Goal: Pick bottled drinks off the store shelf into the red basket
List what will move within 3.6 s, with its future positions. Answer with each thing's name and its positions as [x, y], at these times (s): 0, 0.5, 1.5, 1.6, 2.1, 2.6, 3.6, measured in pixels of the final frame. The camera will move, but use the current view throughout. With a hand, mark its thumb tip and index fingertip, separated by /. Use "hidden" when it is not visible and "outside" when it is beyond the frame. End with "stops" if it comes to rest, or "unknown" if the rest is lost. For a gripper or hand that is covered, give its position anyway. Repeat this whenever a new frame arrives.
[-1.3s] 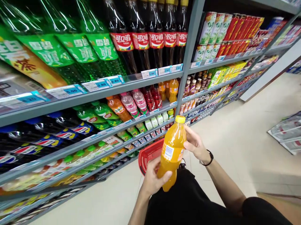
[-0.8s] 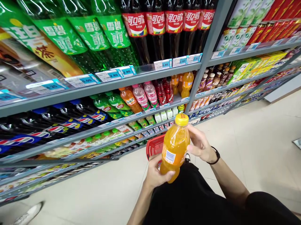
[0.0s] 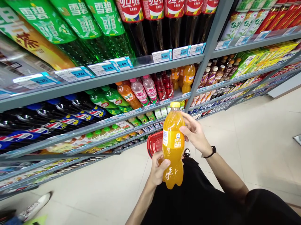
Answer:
orange Fanta bottle: [173, 145] [169, 155] [171, 140] [172, 140] [175, 143] [175, 150] [177, 141]
left hand: [169, 161]/[177, 158] [155, 160]/[180, 168] [170, 173]/[167, 151] [167, 175]/[168, 152] [162, 173]/[178, 161] [159, 169]/[184, 163] [161, 152]/[172, 150]
right hand: [178, 127]/[175, 111] [179, 135]/[166, 127] [183, 132]/[179, 118] [184, 128]/[180, 119] [186, 121]/[182, 117] [177, 126]/[176, 122] [175, 144]/[177, 125]

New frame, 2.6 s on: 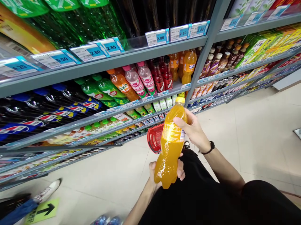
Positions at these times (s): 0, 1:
orange Fanta bottle: [171, 144] [174, 134]
left hand: [154, 163]/[181, 157] [158, 145]/[170, 143]
right hand: [173, 118]/[173, 115] [172, 138]/[175, 118]

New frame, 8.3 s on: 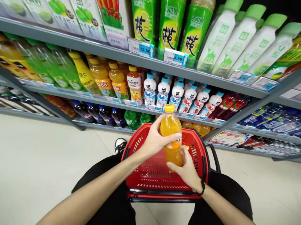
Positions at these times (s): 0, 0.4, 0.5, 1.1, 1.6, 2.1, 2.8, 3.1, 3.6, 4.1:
orange Fanta bottle: [172, 137] [174, 138] [173, 138] [178, 144] [180, 145] [175, 141] [171, 136] [170, 137] [168, 138] [173, 136]
left hand: [182, 138]/[174, 120] [175, 143]/[173, 114] [175, 141]/[170, 113] [174, 144]/[168, 123] [178, 153]/[169, 127] [171, 129]/[161, 117] [154, 112]/[165, 112] [145, 110]/[164, 113] [128, 112]/[166, 114] [148, 113]/[167, 111]
right hand: [167, 164]/[174, 149] [177, 167]/[171, 150] [179, 166]/[171, 153] [187, 153]/[169, 168] [183, 151]/[170, 167] [186, 146]/[168, 164] [184, 161]/[186, 145] [179, 164]/[189, 144] [182, 158]/[191, 145] [192, 152]/[179, 151]

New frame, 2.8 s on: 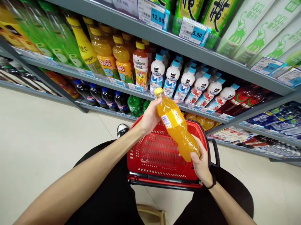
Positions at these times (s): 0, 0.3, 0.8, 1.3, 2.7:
orange Fanta bottle: [178, 126] [177, 126] [175, 127] [179, 126] [176, 142]
left hand: [162, 97]/[173, 99] [152, 93]/[172, 100] [134, 93]/[175, 101] [157, 96]/[176, 97] [175, 146]/[176, 137]
right hand: [190, 152]/[191, 136] [183, 154]/[195, 135] [186, 149]/[198, 137] [197, 144]/[184, 142] unknown

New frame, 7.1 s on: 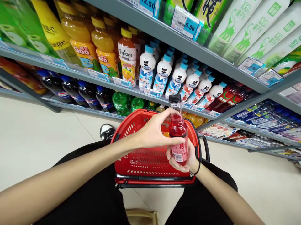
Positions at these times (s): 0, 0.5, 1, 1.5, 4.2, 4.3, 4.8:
red drink bottle with black cap: [178, 130] [177, 134] [175, 133] [172, 126] [158, 136] stops
left hand: [184, 142]/[181, 117] [186, 146]/[179, 124] [182, 142]/[178, 124] [177, 133]/[175, 119] [166, 136]/[163, 137] [160, 136]/[159, 136] [145, 132]/[146, 131]
right hand: [184, 134]/[169, 157] [183, 137]/[173, 169] [180, 137]/[168, 166] [181, 137]/[166, 143] [173, 144]/[176, 142] [176, 136]/[177, 137] unknown

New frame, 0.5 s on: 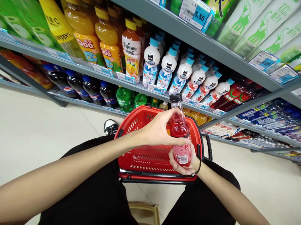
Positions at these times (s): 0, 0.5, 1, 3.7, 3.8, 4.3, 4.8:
red drink bottle with black cap: [180, 131] [179, 130] [175, 123] [161, 133] [160, 133] stops
left hand: [191, 144]/[184, 121] [187, 140]/[183, 121] [182, 130]/[180, 117] [169, 134]/[165, 134] [163, 133]/[162, 133] [148, 129]/[148, 128] [158, 129]/[159, 127]
right hand: [186, 135]/[176, 167] [184, 135]/[171, 163] [185, 135]/[169, 141] [175, 141]/[178, 140] [179, 134]/[180, 135] unknown

